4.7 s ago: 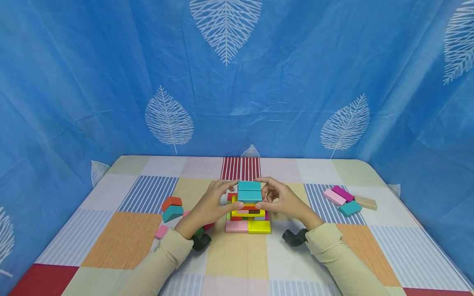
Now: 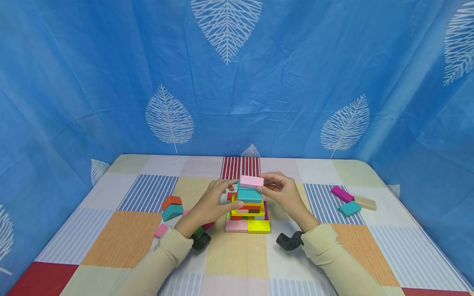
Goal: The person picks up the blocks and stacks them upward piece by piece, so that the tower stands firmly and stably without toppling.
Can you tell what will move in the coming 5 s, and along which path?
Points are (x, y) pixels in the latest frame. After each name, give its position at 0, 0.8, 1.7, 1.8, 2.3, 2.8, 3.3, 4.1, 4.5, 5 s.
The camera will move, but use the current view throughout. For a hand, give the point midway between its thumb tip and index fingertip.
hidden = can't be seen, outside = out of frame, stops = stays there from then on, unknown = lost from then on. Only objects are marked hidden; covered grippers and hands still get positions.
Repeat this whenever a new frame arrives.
teal rectangular block: (350, 209) (350, 209) (350, 209) (350, 209) (350, 209) (350, 209) (350, 209) (344, 215) (327, 227) (309, 225)
right hand: (261, 182) (258, 182) (275, 186) (281, 187) (314, 195) (341, 199) (360, 205) (354, 218) (336, 227) (318, 225)

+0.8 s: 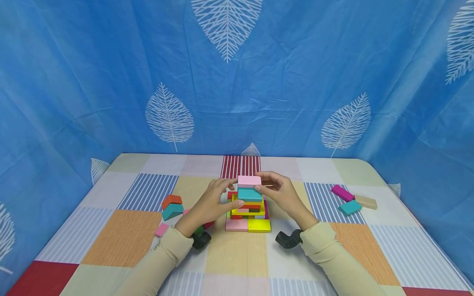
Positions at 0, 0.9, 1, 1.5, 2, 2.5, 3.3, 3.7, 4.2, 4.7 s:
teal rectangular block: (350, 207) (350, 207) (350, 207) (350, 207) (350, 207) (350, 207) (345, 215) (327, 226) (309, 224) (289, 195)
right hand: (258, 182) (275, 185) (281, 186) (314, 195) (341, 199) (360, 204) (354, 217) (337, 227) (318, 224) (299, 199)

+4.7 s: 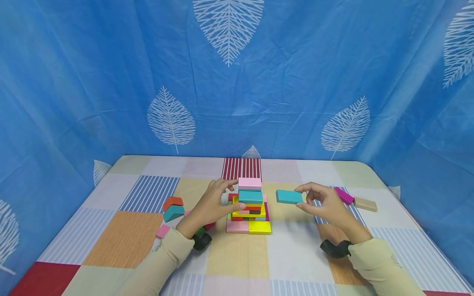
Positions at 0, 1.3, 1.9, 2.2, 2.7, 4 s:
teal rectangular block: (290, 197) (250, 193) stops
right hand: (299, 201) (262, 196) (261, 190) (261, 191) (263, 191) (259, 187)

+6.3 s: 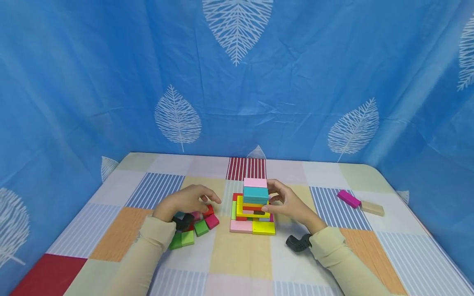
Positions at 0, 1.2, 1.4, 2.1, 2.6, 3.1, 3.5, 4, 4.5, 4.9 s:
red-orange square block: (209, 210) (222, 184) (228, 176) (250, 179) stops
magenta square block: (212, 221) (212, 221) (212, 221) (212, 221) (212, 221) (212, 221) (212, 221) (215, 222) (218, 221) (221, 190)
left hand: (215, 209) (222, 188) (228, 179) (250, 180) (249, 180) (236, 187) (223, 220) (218, 227) (217, 225) (221, 194)

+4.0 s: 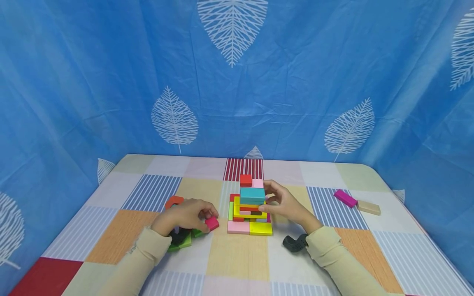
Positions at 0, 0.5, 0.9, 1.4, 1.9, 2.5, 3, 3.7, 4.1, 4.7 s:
magenta square block: (212, 223) (215, 222) (218, 191) (240, 170) (259, 176) stops
left hand: (214, 227) (214, 225) (217, 195) (240, 172) (259, 179) (257, 181) (246, 180) (244, 182) (237, 185) (204, 224)
right hand: (258, 196) (258, 196) (258, 196) (259, 196) (259, 196) (258, 196) (265, 182) (261, 181) (262, 183) (259, 193)

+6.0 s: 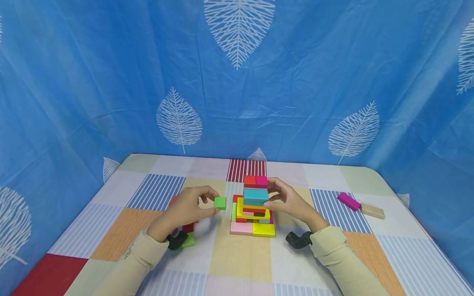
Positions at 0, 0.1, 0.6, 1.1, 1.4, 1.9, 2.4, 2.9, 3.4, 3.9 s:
green square block: (220, 203) (222, 196) (244, 192) (250, 191) stops
salmon pink square block: (195, 215) (195, 215) (195, 215) (195, 215) (195, 215) (195, 215) (195, 215) (195, 215) (208, 214) (211, 211)
left hand: (220, 207) (223, 201) (242, 194) (248, 194) (251, 188) (253, 186) (236, 193) (203, 216) (211, 219) (212, 215)

